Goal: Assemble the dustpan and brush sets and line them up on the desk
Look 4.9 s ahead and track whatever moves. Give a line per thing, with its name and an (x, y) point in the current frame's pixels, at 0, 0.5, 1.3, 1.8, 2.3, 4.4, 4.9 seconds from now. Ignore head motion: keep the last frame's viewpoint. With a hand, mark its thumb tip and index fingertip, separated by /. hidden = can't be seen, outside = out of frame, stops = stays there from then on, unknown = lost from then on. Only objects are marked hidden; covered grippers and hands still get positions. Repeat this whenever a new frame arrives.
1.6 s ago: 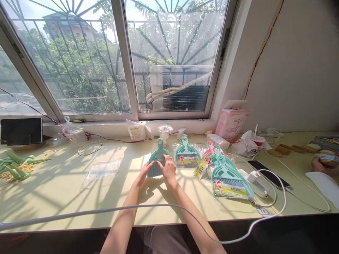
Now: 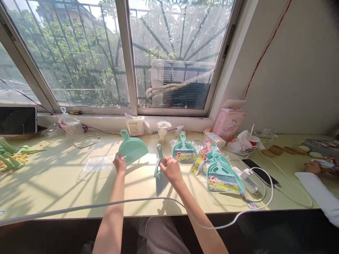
mint green dustpan: (133, 150) (143, 169) (150, 164) (154, 166) (154, 166) hidden (152, 159)
mint green hand brush: (160, 171) (156, 168) (150, 163) (154, 165) (154, 165) hidden (151, 156)
yellow printed label card: (198, 164) (198, 164) (198, 164) (198, 164) (198, 164) hidden (151, 168)
left hand: (121, 152)/(123, 151) (134, 155)/(133, 157) (150, 155)/(148, 154) (152, 158)/(149, 158) (152, 159)/(151, 159) unknown

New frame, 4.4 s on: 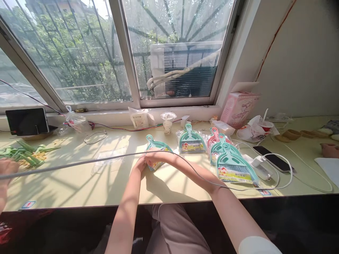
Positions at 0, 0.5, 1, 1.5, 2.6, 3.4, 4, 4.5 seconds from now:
mint green dustpan: hidden (159, 151) (154, 148) (156, 149) (160, 151) (162, 148) (166, 147) (164, 154)
mint green hand brush: hidden (157, 148) (153, 147) (155, 147) (159, 149) (161, 147) (165, 146) (162, 153)
yellow printed label card: hidden (158, 160) (160, 156) (162, 154) (162, 158) (164, 153) (169, 152) (167, 157)
clear plastic bag: (109, 159) (109, 159) (109, 159) (109, 159) (109, 159) (109, 159) (136, 148) (137, 147)

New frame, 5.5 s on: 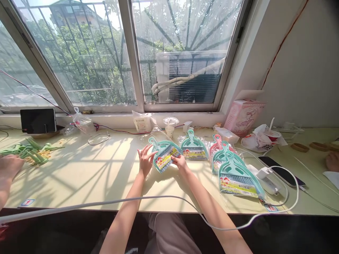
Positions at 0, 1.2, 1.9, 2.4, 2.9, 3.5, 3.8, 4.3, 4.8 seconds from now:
mint green dustpan: (166, 153) (165, 149) (168, 147) (167, 148) (168, 149) (169, 150) (168, 149) (159, 150) (161, 155)
mint green hand brush: (164, 151) (164, 148) (167, 146) (166, 147) (166, 147) (168, 148) (167, 147) (158, 148) (161, 153)
yellow printed label card: (167, 159) (168, 157) (171, 154) (170, 155) (171, 154) (172, 155) (171, 154) (162, 153) (162, 157)
clear plastic bag: (156, 143) (165, 153) (168, 152) (168, 152) (168, 152) (169, 153) (169, 151) (160, 151) (162, 156)
left hand: (154, 153)/(158, 153) (164, 156)/(159, 147) (168, 162)/(167, 155) (165, 157)/(162, 152) (166, 158)/(163, 151) (169, 162)/(166, 155) (167, 161)/(165, 154) (155, 158)/(156, 153) unknown
right hand: (168, 156)/(172, 155) (173, 150)/(174, 153) (171, 153)/(174, 152) (171, 155)/(174, 153) (171, 155)/(174, 151) (172, 154)/(175, 151) (171, 153)/(174, 151) (176, 153)/(172, 149) (170, 154)/(173, 157)

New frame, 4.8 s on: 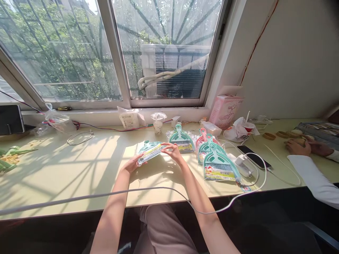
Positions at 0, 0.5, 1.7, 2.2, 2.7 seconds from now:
mint green dustpan: (149, 151) (152, 148) (152, 143) (121, 147) (113, 152)
mint green hand brush: (149, 149) (151, 145) (151, 142) (120, 145) (112, 151)
yellow printed label card: (150, 153) (154, 152) (152, 149) (123, 150) (117, 154)
clear plastic bag: (149, 152) (152, 149) (152, 144) (122, 147) (113, 153)
right hand: (158, 150)/(161, 152) (162, 146)/(161, 147) (160, 144)/(160, 145) (174, 144)/(172, 139) unknown

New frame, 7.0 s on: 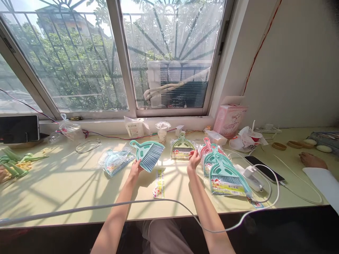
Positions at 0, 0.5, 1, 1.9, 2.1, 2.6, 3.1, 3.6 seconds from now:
mint green dustpan: (148, 154) (160, 157) (158, 158) (146, 156) (144, 156) (150, 172) (150, 168) (150, 165)
mint green hand brush: (147, 152) (163, 155) (164, 156) (167, 163) (185, 168) (179, 178) (174, 180) (151, 164)
left hand: (144, 156)/(142, 159) (158, 167)/(155, 160) (156, 165)/(156, 162) unknown
right hand: (196, 145)/(189, 153) (159, 162)/(161, 155) (164, 155)/(163, 155) (167, 157)/(166, 158) (181, 158)/(183, 160) (179, 169)/(179, 168) (170, 166)/(170, 165) (157, 156)/(157, 154)

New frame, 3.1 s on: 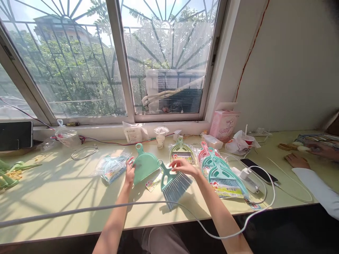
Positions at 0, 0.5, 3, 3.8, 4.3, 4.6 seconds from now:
mint green dustpan: (150, 173) (150, 170) (151, 165) (152, 164) (150, 163) (150, 162)
mint green hand brush: (173, 184) (150, 168) (150, 163) (151, 163) (149, 162) (148, 161)
yellow printed label card: (152, 184) (152, 184) (156, 175) (155, 173) (154, 170) (153, 170)
right hand: (169, 170)/(169, 169) (156, 160)/(156, 159) (159, 160)/(162, 160) (162, 160)/(161, 160) (164, 159)/(170, 155) (154, 167)/(156, 165)

